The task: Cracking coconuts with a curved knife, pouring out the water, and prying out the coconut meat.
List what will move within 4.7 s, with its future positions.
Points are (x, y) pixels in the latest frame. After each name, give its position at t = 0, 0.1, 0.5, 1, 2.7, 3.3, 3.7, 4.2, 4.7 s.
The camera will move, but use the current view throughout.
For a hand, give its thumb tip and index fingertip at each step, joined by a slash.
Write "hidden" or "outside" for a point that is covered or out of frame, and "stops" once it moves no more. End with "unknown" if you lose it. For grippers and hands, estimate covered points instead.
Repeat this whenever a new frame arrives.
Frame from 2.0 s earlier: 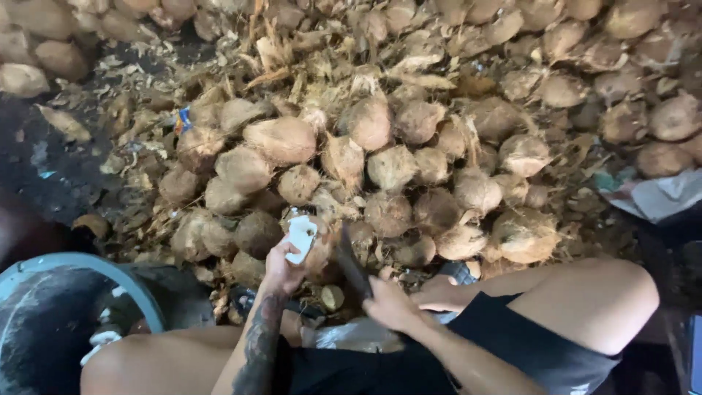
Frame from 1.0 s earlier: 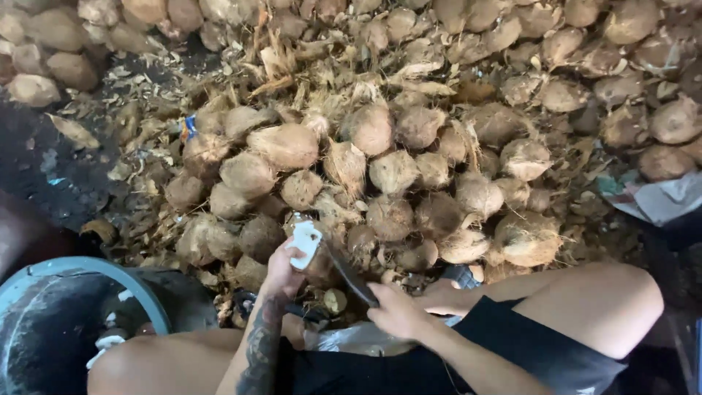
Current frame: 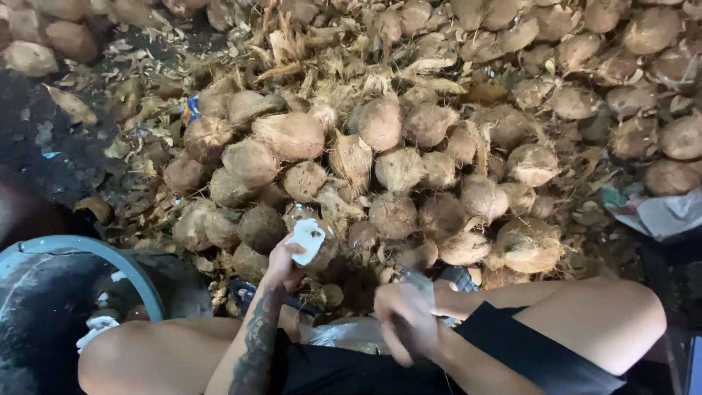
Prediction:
curved knife: (417, 302) (366, 273) (352, 284) (345, 276) (477, 375) (486, 358) (369, 272) (368, 284) (357, 284)
cracked coconut with white meat: (310, 244) (314, 242) (311, 250) (307, 247) (295, 246) (312, 246) (299, 240) (298, 253) (301, 249)
left hand: (302, 252)/(306, 226) (305, 251)/(307, 226) (310, 248)/(309, 239) (300, 249)/(302, 237) (288, 230)/(286, 218) (303, 233)/(307, 219) (292, 235)/(300, 216) (299, 244)/(300, 229) (286, 224)/(304, 223)
right hand: (380, 314)/(382, 319) (368, 306)/(369, 309) (368, 321)/(368, 317) (373, 306)/(365, 301) (382, 331)/(386, 353) (380, 318)/(395, 353) (375, 304)/(380, 307) (371, 310)/(375, 311) (365, 312)/(365, 311)

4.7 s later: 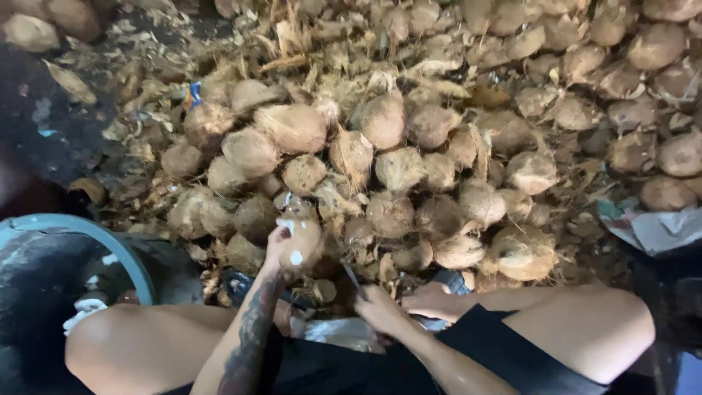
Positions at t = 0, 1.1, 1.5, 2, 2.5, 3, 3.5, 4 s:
curved knife: (354, 280) (346, 260) (373, 281) (487, 321) (367, 269) (382, 221) (382, 241) (374, 279)
cracked coconut with white meat: (299, 242) (298, 225) (288, 223) (298, 236) (306, 244) (339, 249) (318, 249) (303, 240)
left hand: (286, 216)/(304, 216) (305, 216)/(303, 203) (288, 214)/(284, 192) (304, 228)/(303, 220) (309, 239)/(311, 232) (339, 248)/(337, 228) (318, 237)/(331, 233) (307, 217)/(315, 214)
right hand: (361, 308)/(361, 308) (344, 318)/(345, 307) (373, 351)/(376, 350) (391, 343)/(392, 358) (368, 311)/(373, 313) (354, 254)/(360, 232) (359, 268)/(361, 271) (365, 298)/(364, 294)

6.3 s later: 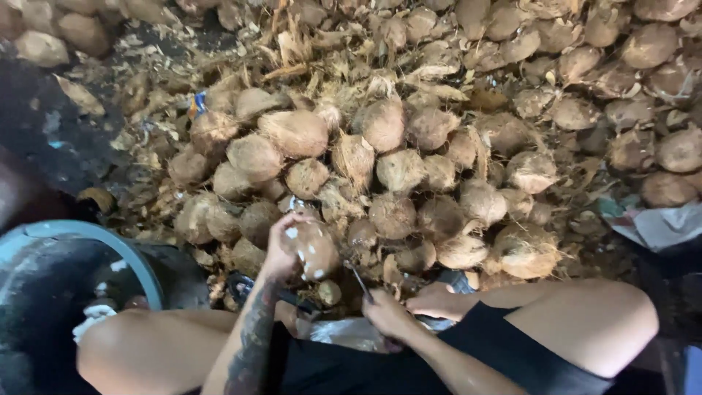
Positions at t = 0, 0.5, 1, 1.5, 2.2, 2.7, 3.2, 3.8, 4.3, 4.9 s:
curved knife: (361, 283) (349, 272) (383, 299) (350, 272) (347, 261) (355, 281) (418, 313) (350, 266) (366, 254) (396, 233)
cracked coconut with white meat: (310, 250) (301, 237) (308, 242) (303, 241) (309, 228) (303, 226) (311, 231) (315, 237) (314, 236) (352, 252)
left hand: (304, 225)/(306, 223) (299, 218)/(306, 211) (287, 218)/(299, 208) (271, 208)/(293, 196) (291, 229)/(314, 214) (295, 220)/(309, 212) (289, 222)/(305, 216) (314, 224)/(316, 221) (298, 220)/(303, 214) (342, 255)/(345, 261)
right hand: (364, 304)/(366, 308) (363, 304)/(360, 304) (382, 316)/(388, 316) (364, 307)/(360, 306) (344, 297)/(346, 296) (355, 310)/(360, 322) (377, 307)/(375, 312) (379, 307)/(367, 291) (348, 307)/(355, 298) (384, 235)/(360, 227)

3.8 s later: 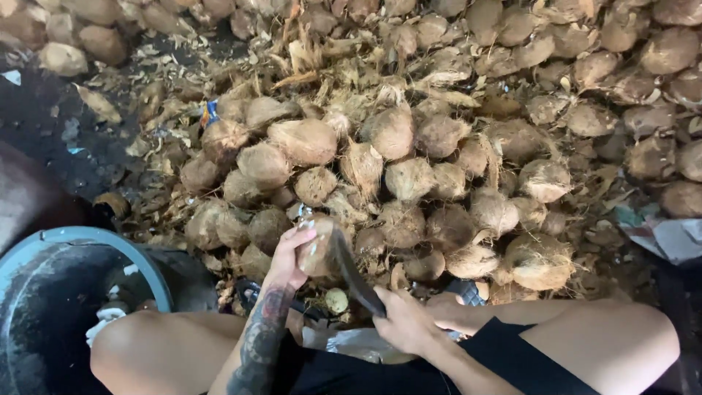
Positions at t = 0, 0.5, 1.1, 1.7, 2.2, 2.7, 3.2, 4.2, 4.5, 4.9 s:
curved knife: (355, 278) (371, 267) (401, 246) (435, 276) (371, 272) (398, 274) (405, 293) (359, 282) (363, 268) (372, 289)
cracked coconut with white meat: (320, 247) (318, 245) (357, 264) (336, 241) (335, 244) (318, 246) (302, 236) (317, 248) (316, 241) (303, 234)
left hand: (320, 234)/(322, 231) (304, 230)/(309, 224) (347, 267)/(350, 273) (330, 252)/(323, 234) (332, 257)/(333, 224) (290, 238)/(316, 216) (272, 231)/(300, 224) (301, 239)/(321, 229) (293, 235)/(316, 220) (255, 220)/(298, 208)
right hand: (383, 320)/(372, 303) (352, 320)/(359, 312) (389, 247)/(366, 239) (395, 305)/(399, 307) (384, 311)/(386, 315) (378, 318)/(387, 316) (402, 314)/(403, 320) (370, 315)/(372, 319) (357, 316)/(358, 310) (371, 326)/(375, 328)

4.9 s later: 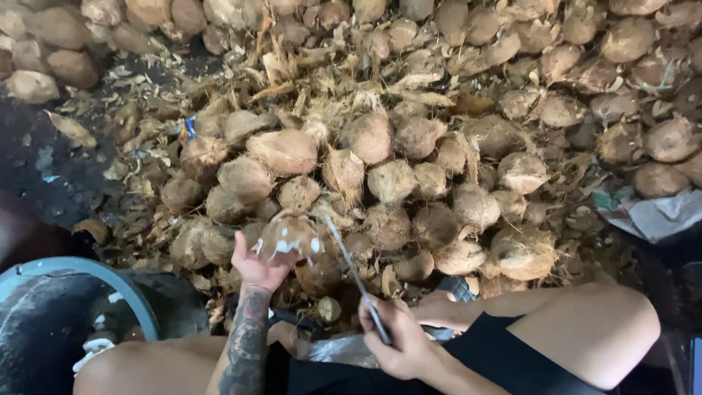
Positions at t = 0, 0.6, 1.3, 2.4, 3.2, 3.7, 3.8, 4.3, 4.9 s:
curved knife: (361, 287) (345, 285) (429, 350) (368, 252) (390, 239) (379, 246) (375, 250) (365, 303) (327, 303)
cracked coconut with white meat: (290, 238) (296, 261) (299, 256) (320, 266) (314, 248) (275, 264) stops
small coconut shell piece with meat: hidden hidden hidden hidden (365, 246) (354, 255) (353, 258) (322, 263) (318, 267)
left hand: (240, 228)/(283, 213) (274, 241)/(303, 225) (302, 246)/(303, 238) (338, 286)/(348, 253) (311, 261)/(301, 246) (342, 235)/(366, 235) (345, 240)/(368, 243) (328, 245)/(324, 250) (314, 250)/(318, 260)
right hand: (362, 324)/(365, 327) (356, 315)/(359, 319) (385, 340)/(395, 359) (354, 264)/(354, 266) (379, 256)/(378, 266) (363, 263)/(364, 272) (362, 262)/(363, 261) (372, 331)/(364, 314) (339, 327)/(336, 308)

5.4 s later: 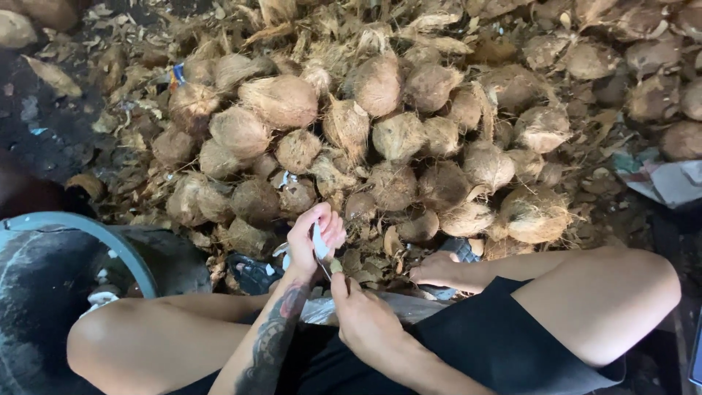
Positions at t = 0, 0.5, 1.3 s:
curved knife: (328, 273) (332, 255) (372, 168)
small coconut shell piece with meat: (321, 239) (329, 238) (290, 230)
left hand: (324, 210)/(321, 231) (322, 215)/(322, 226) (285, 222)/(288, 227)
right hand: (354, 316)/(338, 274) (350, 296)/(347, 268) (373, 181)/(381, 181)

